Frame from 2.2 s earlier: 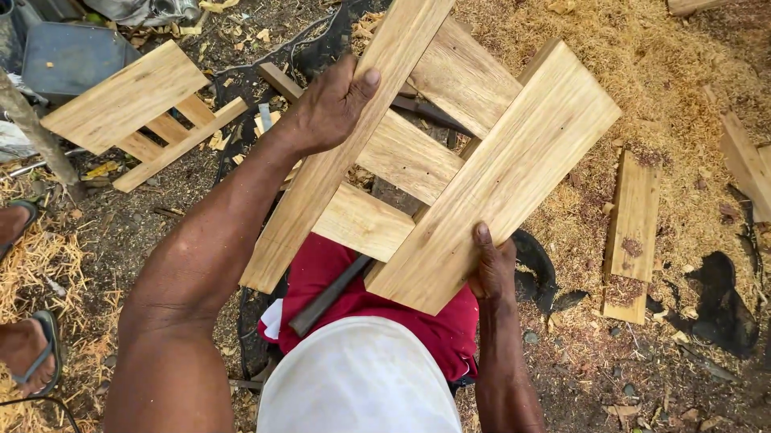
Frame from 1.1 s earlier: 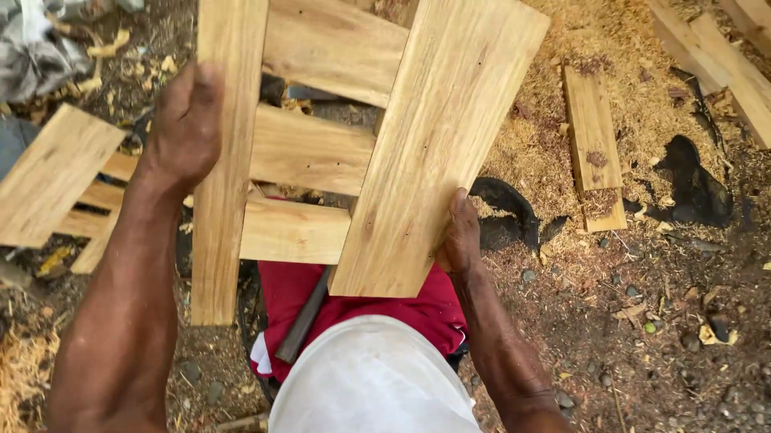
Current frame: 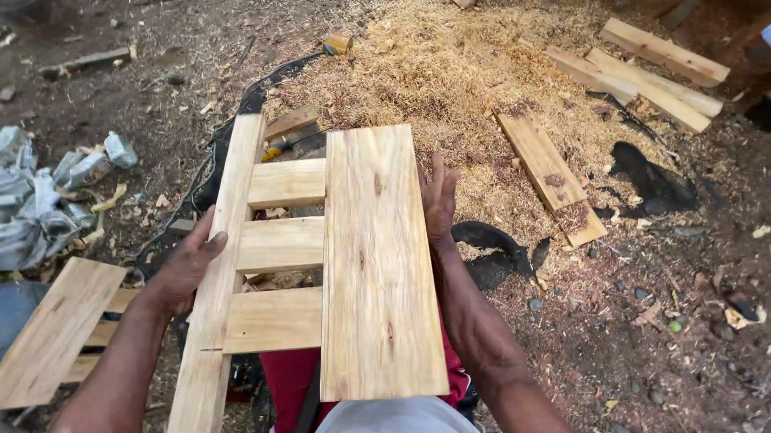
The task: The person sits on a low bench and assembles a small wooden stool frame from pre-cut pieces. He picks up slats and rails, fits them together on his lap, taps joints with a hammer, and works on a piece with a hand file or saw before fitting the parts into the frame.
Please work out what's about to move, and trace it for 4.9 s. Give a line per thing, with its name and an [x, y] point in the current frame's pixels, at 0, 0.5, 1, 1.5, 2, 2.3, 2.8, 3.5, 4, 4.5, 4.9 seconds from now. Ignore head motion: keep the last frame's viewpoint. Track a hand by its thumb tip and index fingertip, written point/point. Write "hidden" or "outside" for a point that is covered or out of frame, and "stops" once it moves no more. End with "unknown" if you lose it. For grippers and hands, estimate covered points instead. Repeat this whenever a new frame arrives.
slatted wooden stool frame: [301, 244] [296, 245] [330, 230] [334, 255] [334, 248] [300, 212] [309, 197] [313, 214] [327, 208] [323, 205] [315, 209]
claw hammer with dark handle: [312, 395] [312, 395] [312, 395] [312, 395] [312, 395] [312, 395] [326, 355] [198, 347] [80, 205] [59, 195] [78, 164]
left hand: [227, 237]/[220, 215] [236, 223]/[201, 182] [273, 249]/[236, 202] [269, 278]/[245, 247] [275, 261]/[223, 233] [255, 234]/[243, 224] [354, 366]/[338, 359] [243, 370]/[232, 365] [204, 239]/[193, 207] [189, 233]/[180, 207] [193, 218]/[170, 216]
right hand: [457, 174]/[431, 155] [412, 195]/[411, 169] [434, 206]/[437, 177] [440, 238]/[445, 207] [447, 229]/[451, 170] [411, 175]/[420, 145] [283, 189]/[295, 159] [292, 216]/[303, 189] [290, 214]/[302, 192] [300, 208]/[313, 189] [295, 203]/[315, 190]

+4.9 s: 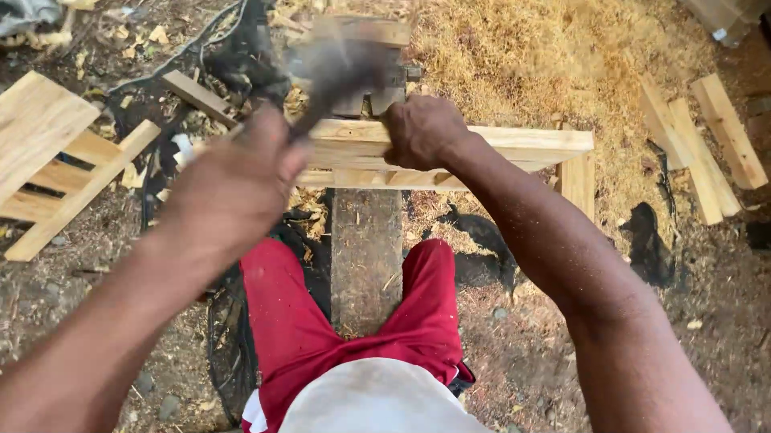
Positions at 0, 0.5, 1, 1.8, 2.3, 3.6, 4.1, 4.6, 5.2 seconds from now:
slatted wooden stool frame: [404, 168] [396, 164] [401, 160] [423, 135] [379, 136] [369, 149] [358, 145] [361, 167] [378, 232]
claw hammer with dark handle: [307, 114] [288, 78] [261, 197] [354, 324] [334, 317] [349, 89] [342, 99] [305, 310] [318, 400]
left hand: [303, 152]/[271, 133] [291, 111]/[252, 95] [272, 205]/[259, 220] [360, 327]/[350, 308] [346, 319]/[338, 313] [341, 112]/[310, 98] [334, 123]/[301, 118] [334, 284]/[321, 291] [318, 336]/[315, 332]
right hand: [383, 150]/[414, 147] [384, 150]/[408, 142] [398, 156]/[408, 111] [409, 77]/[415, 25] [365, 89]/[369, 45] [401, 149]/[428, 127] [398, 143]/[425, 133] [407, 166]/[426, 159] [414, 316]/[395, 286]

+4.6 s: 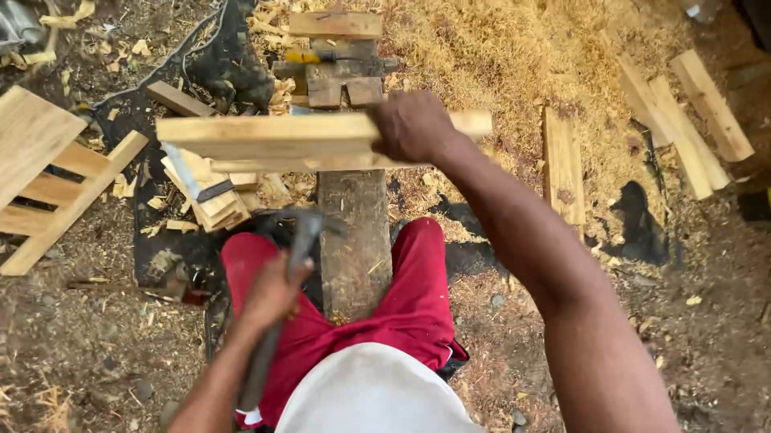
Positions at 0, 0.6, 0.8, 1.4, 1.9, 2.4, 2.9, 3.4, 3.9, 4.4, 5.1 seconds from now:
slatted wooden stool frame: [325, 144] [352, 208] [351, 207] [351, 220] [349, 227] [354, 231] [357, 227] [368, 233] [365, 223] [397, 250] [394, 247]
claw hammer with dark handle: [283, 289] [299, 371] stops
left hand: [309, 262]/[298, 269] [298, 313]/[296, 309] [267, 243]/[246, 230] [292, 247]/[275, 237] [289, 267]/[266, 265] [309, 265]/[277, 254] [290, 208]/[277, 224] [284, 210]/[276, 219] [284, 208]/[267, 228] [322, 267]/[318, 244] [311, 251]/[311, 248]
right hand: [371, 140]/[390, 131] [392, 288]/[372, 260] [392, 291]/[372, 266] [407, 236]/[422, 209] [426, 236]/[422, 211] [400, 250]/[422, 221] [397, 219]/[416, 212] [420, 199]/[423, 193] [402, 203]/[422, 181] [435, 206]/[445, 182] [445, 203]/[447, 197]

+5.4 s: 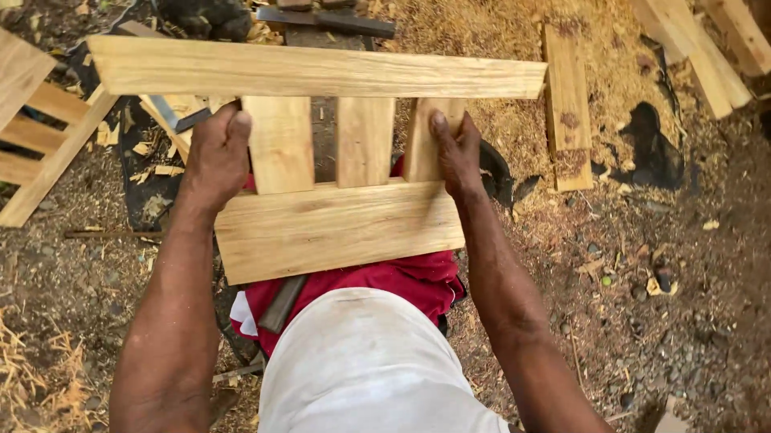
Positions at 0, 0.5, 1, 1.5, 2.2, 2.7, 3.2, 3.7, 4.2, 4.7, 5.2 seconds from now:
slatted wooden stool frame: [364, 150] [358, 149] [363, 160] [369, 157] [374, 157] [319, 152] [314, 150] [325, 144] [349, 141] [360, 151] [395, 79]
left hand: [252, 113]/[250, 137] [241, 105]/[243, 141] [256, 124]/[252, 134] [268, 126]/[258, 120] [247, 132]/[251, 115] [190, 98]/[202, 110] [211, 81]/[228, 111] [211, 79]/[229, 108] [235, 94]/[245, 113] [254, 87]/[258, 87] [279, 187]/[274, 189]
right hand: [436, 116]/[441, 117] [460, 116]/[447, 143] [465, 124]/[453, 143] [464, 115]/[454, 120] [476, 118]/[469, 136] [422, 136]/[421, 113] [418, 138]/[420, 114] [436, 125]/[429, 108] [434, 107]/[459, 122] [332, 116]/[340, 67] [421, 51]/[445, 10]

